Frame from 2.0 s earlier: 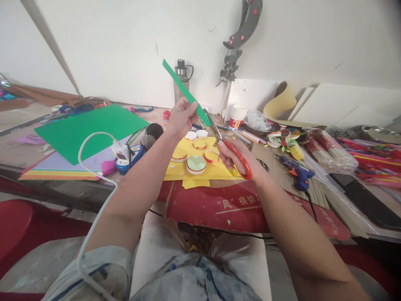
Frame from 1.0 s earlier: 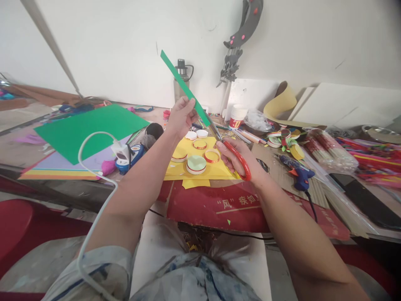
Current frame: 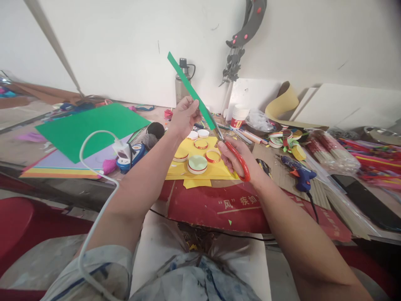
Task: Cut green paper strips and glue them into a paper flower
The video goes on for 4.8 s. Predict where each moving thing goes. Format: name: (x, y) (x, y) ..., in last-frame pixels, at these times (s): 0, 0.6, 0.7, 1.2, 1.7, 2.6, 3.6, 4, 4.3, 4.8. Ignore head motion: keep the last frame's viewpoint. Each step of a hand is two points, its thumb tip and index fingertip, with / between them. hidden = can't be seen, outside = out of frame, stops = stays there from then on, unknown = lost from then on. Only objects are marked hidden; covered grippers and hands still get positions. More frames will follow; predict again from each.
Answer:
green paper strip: (192, 91) (189, 90) (194, 95) (194, 95) (191, 94) (194, 99) (192, 101) (197, 103) stops

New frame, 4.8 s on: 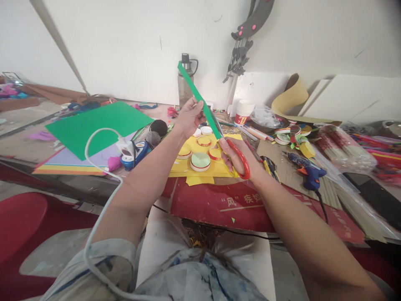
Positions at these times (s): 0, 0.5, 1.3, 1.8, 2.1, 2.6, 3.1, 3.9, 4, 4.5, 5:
green paper strip: (200, 100) (200, 101) (202, 103) (202, 103) (201, 102) (196, 98) (202, 104) (207, 105) stops

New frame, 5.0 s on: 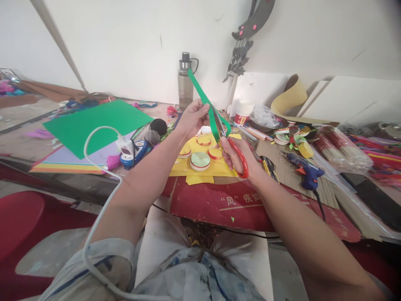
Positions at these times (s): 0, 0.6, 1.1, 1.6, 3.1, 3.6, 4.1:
left hand: (211, 99)/(206, 104) (208, 98)/(206, 98) (210, 100)/(205, 90) (211, 100)/(207, 91) (202, 97)/(200, 96) (207, 100)/(205, 91) (208, 100)/(207, 90)

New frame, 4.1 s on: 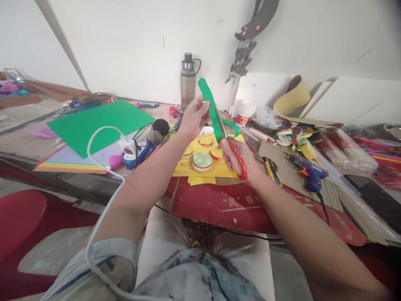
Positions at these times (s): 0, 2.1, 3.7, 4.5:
green paper strip: (212, 107) (216, 112) stops
left hand: (211, 100)/(210, 91) (215, 102)/(214, 103) (219, 105)/(216, 106) (217, 105)/(214, 107)

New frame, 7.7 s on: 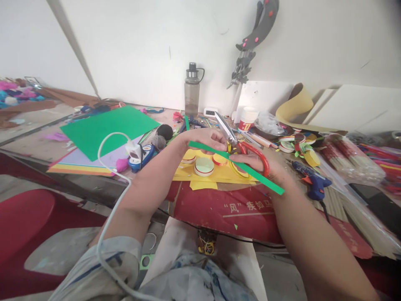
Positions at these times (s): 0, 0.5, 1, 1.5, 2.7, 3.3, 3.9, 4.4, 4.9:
red-handled scissors: hidden (258, 135) (234, 147) (234, 149) stops
green paper strip: (237, 164) (230, 122) (199, 97) (193, 94) (193, 91) (193, 92) (199, 95) (199, 97) (203, 99)
left hand: (229, 150)/(224, 151) (226, 134)/(218, 133) (210, 103)/(201, 110) (207, 100)/(199, 106) (208, 101)/(199, 106) (207, 101)/(198, 108) (213, 103)/(203, 111) (211, 104)/(203, 112) (214, 106)/(205, 115)

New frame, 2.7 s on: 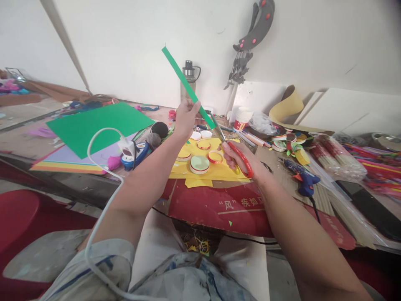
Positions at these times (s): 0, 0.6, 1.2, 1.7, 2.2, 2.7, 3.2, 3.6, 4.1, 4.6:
red-handled scissors: (230, 147) (229, 147) (228, 147) (228, 147) (227, 147) (227, 148) (232, 145) (239, 139) (233, 143) (232, 145)
green paper strip: (189, 89) (189, 89) (195, 93) (195, 94) (199, 97) (200, 97) (205, 102) (213, 112) stops
left hand: (204, 99)/(195, 104) (203, 99)/(194, 106) (209, 101)/(198, 109) (207, 102)/(199, 110) (210, 104)/(201, 112) (211, 105)/(202, 114) (214, 111)/(205, 116) (222, 117)/(219, 117) (219, 111)/(210, 117) (220, 112)/(213, 119)
right hand: (218, 141)/(229, 154) (215, 144)/(226, 154) (214, 145)/(226, 154) (215, 143)/(225, 155) (214, 144)/(225, 156) (214, 145)/(225, 157) (223, 137)/(224, 149) (229, 131)/(228, 143) (222, 136)/(228, 148) (222, 137)/(225, 151)

